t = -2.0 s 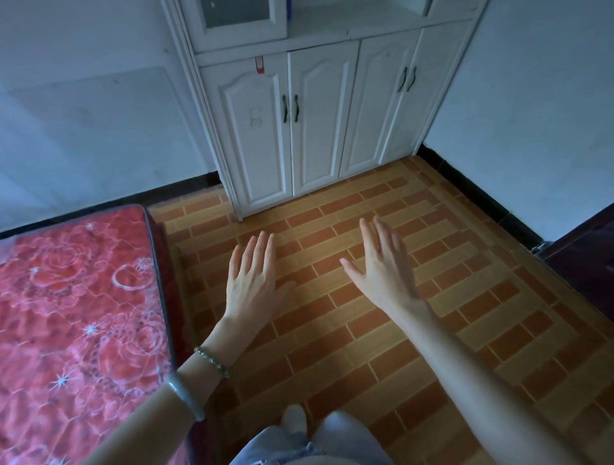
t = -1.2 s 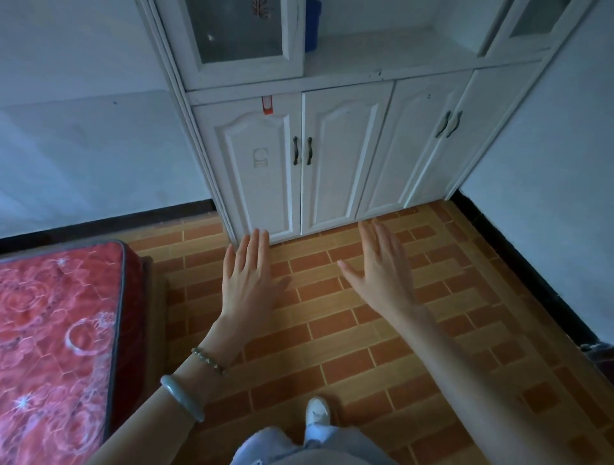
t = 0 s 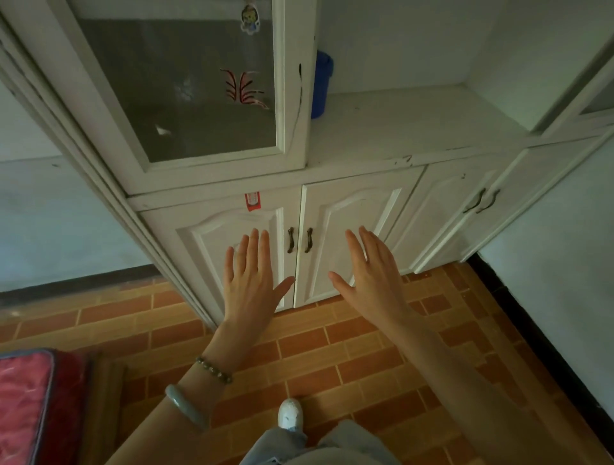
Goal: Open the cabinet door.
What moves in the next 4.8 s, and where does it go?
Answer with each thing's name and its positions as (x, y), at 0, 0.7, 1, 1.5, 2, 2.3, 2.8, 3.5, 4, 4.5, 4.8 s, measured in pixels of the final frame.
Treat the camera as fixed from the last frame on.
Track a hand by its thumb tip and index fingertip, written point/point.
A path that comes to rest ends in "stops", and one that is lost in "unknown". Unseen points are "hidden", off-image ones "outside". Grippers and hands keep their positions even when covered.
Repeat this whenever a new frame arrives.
white-framed glass cabinet door: (187, 82) (187, 82) (187, 82) (187, 82) (187, 82) outside outside hidden hidden hidden hidden
left hand: (292, 277)/(260, 235) (300, 196)/(264, 157) (299, 88)/(256, 22) outside outside outside outside unknown
right hand: (329, 273)/(351, 235) (322, 187)/(337, 144) (323, 79)/(346, 24) outside outside outside outside unknown

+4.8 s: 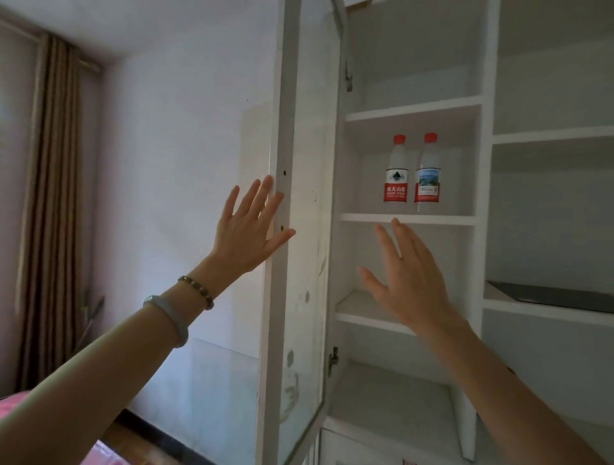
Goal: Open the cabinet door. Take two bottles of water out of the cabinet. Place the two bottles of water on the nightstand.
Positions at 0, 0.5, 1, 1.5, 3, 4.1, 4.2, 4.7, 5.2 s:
water bottle with green mountain logo: (396, 176) (396, 176) (396, 176) (396, 176) (402, 168) (279, 255) (229, 264) hidden hidden
water bottle with blue landscape label: (428, 175) (428, 175) (428, 175) (428, 175) (461, 188) (353, 267) (311, 273) outside hidden
left hand: (293, 228)/(278, 192) (372, 238)/(353, 196) (405, 204)/(379, 184) (402, 191)/(377, 179) (414, 182)/(400, 179) (313, 303)/(270, 278) (261, 326)/(218, 295) unknown
right hand: (360, 268)/(381, 226) (387, 253)/(407, 213) (445, 223)/(461, 195) (432, 195)/(443, 178) (430, 191)/(439, 185) (321, 315)/(321, 278) (295, 335)/(282, 287) unknown

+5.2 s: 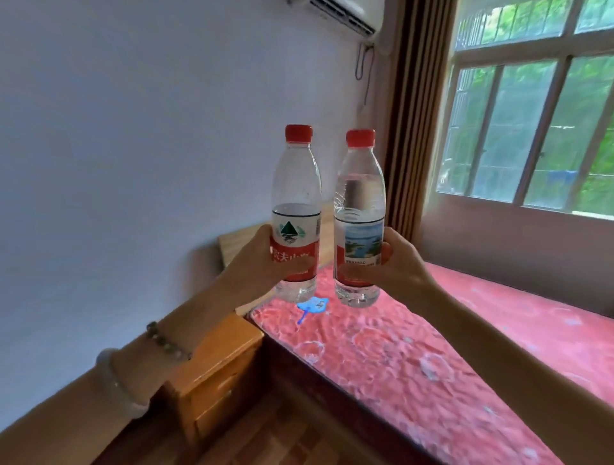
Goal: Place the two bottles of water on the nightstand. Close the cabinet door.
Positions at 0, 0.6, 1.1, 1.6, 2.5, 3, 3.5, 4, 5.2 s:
water bottle with green mountain logo: (296, 217) (232, 213) (192, 209) (179, 233) (186, 317) (190, 330) (192, 331) (191, 318) (191, 318)
water bottle with blue landscape label: (359, 221) (271, 209) (222, 205) (204, 227) (207, 302) (209, 319) (211, 319) (209, 312) (209, 312)
left hand: (312, 259)/(296, 232) (248, 236)/(231, 219) (203, 227)/(189, 215) (192, 244)/(177, 237) (201, 320)/(184, 318) (202, 333)/(188, 331) (202, 335)/(186, 332) (196, 298)/(177, 293) (126, 289)/(86, 275)
right hand: (340, 275)/(355, 240) (266, 242)/(271, 222) (216, 226)/(222, 214) (200, 241)/(204, 231) (204, 315)/(206, 306) (206, 330)/(209, 320) (208, 329)/(210, 319) (210, 291)/(207, 276) (132, 272)/(102, 252)

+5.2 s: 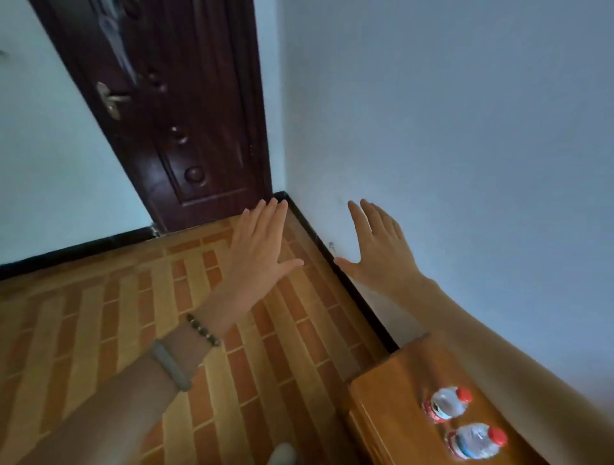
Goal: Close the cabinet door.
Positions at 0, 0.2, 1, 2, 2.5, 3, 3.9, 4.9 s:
left hand: (305, 257)/(283, 198) (229, 254)/(190, 198) outside outside unknown
right hand: (334, 253)/(351, 199) (255, 246)/(263, 194) outside outside unknown

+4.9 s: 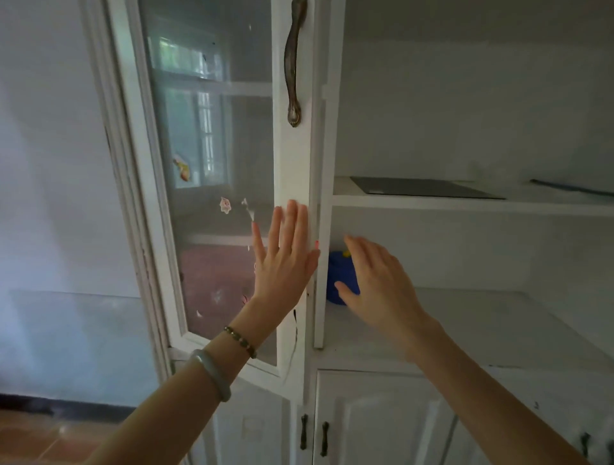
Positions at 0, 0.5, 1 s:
white-framed glass cabinet door: (221, 168) (249, 165) (269, 164)
left hand: (317, 248)/(298, 209) (327, 231)/(315, 198) (327, 222)/(316, 193)
right hand: (339, 285)/(348, 242) (341, 254)/(352, 219) (350, 252)/(360, 219)

